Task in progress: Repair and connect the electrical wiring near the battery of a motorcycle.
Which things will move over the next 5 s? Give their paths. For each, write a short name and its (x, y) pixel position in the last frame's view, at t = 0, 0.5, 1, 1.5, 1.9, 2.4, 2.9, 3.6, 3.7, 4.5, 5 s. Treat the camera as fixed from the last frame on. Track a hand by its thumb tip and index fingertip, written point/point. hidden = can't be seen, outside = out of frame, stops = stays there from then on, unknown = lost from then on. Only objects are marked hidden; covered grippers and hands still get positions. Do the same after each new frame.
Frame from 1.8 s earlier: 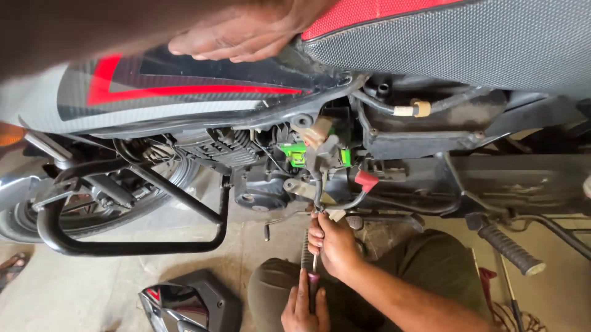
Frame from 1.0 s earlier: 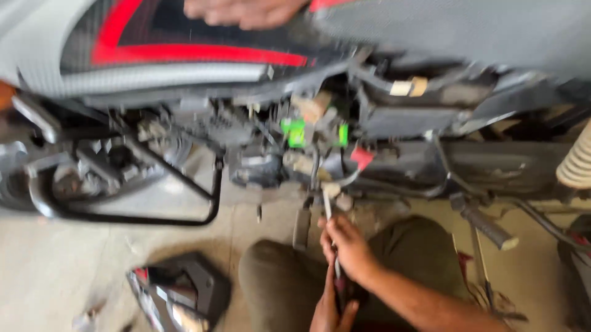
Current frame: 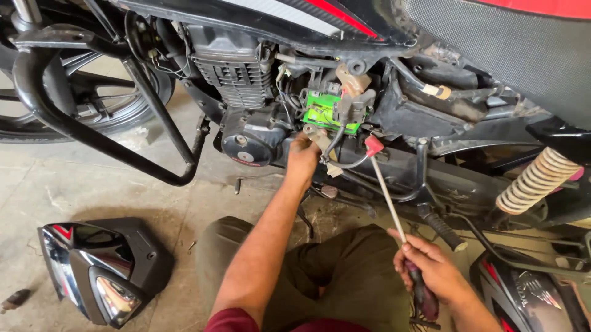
long screwdriver with maroon handle: (403, 238) (385, 233) (360, 238) (344, 227) (307, 212) (273, 186) (254, 144) (244, 198) (236, 210) (272, 207) (289, 221)
black battery cable with red cap: (334, 165) (334, 165) (334, 165) (334, 165) (334, 165) (334, 165) (348, 163) (338, 175) (332, 174) (333, 179) (334, 169)
left hand: (321, 137)/(322, 132) (324, 134)/(325, 132) (325, 136)/(323, 139) (326, 137)/(323, 141) (243, 246)/(234, 221) (252, 211)/(244, 179) (225, 151)/(224, 137) (205, 228)/(205, 204) (187, 250)/(186, 220) (252, 230)/(250, 211) (285, 245)/(275, 226)
right hand: (405, 247)/(391, 231) (389, 240)/(372, 229) (367, 243)/(345, 237) (347, 217)/(336, 218) (313, 188)/(301, 197) (304, 162)/(289, 167) (307, 144)/(293, 144) (307, 166)/(294, 166) (304, 171)/(291, 172) (307, 179)/(297, 171) (311, 186)/(297, 191)

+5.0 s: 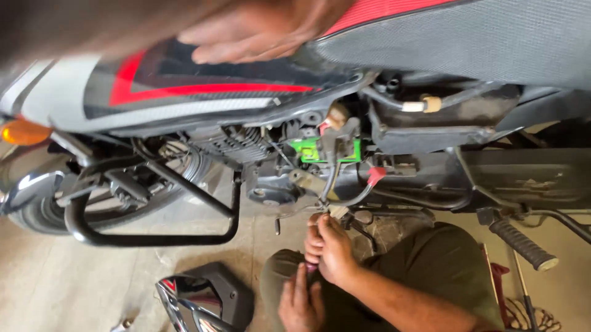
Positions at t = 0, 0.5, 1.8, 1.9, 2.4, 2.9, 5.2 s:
long screwdriver with maroon handle: (313, 258) (352, 266) (331, 276) (323, 273) (302, 256) (334, 256) hidden
left hand: (317, 281)/(301, 265) (367, 294)/(341, 266) (338, 321)/(312, 283) (334, 328)/(309, 286) (297, 277)/(292, 260) (319, 261)/(309, 246) (307, 148)/(276, 123)
right hand: (325, 217)/(312, 226) (350, 219)/(339, 230) (333, 229)/(323, 245) (327, 226)/(318, 242) (309, 209)/(300, 223) (326, 206)/(318, 218) unknown

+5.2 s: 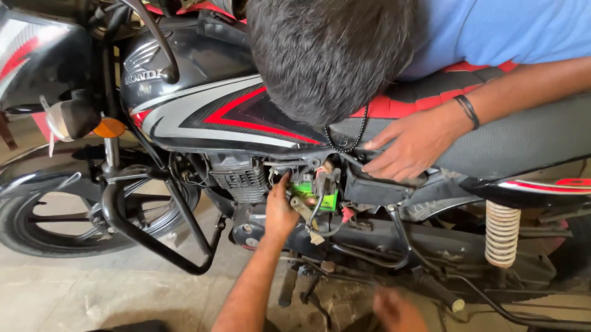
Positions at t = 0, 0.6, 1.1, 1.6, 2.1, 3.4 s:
metal battery bracket: (304, 211) (304, 211) (315, 206) hidden hidden hidden
black battery cable with red cap: (319, 232) (324, 230) (329, 226) (388, 183) stops
green motorcycle battery: (314, 194) (314, 194) (325, 184) (320, 183) (319, 181) (320, 194)
left hand: (306, 194)/(289, 172) (284, 184)/(279, 189) (343, 196)/(308, 177) (344, 189)/(291, 175) (342, 189)/(288, 173) (258, 172)/(230, 155)

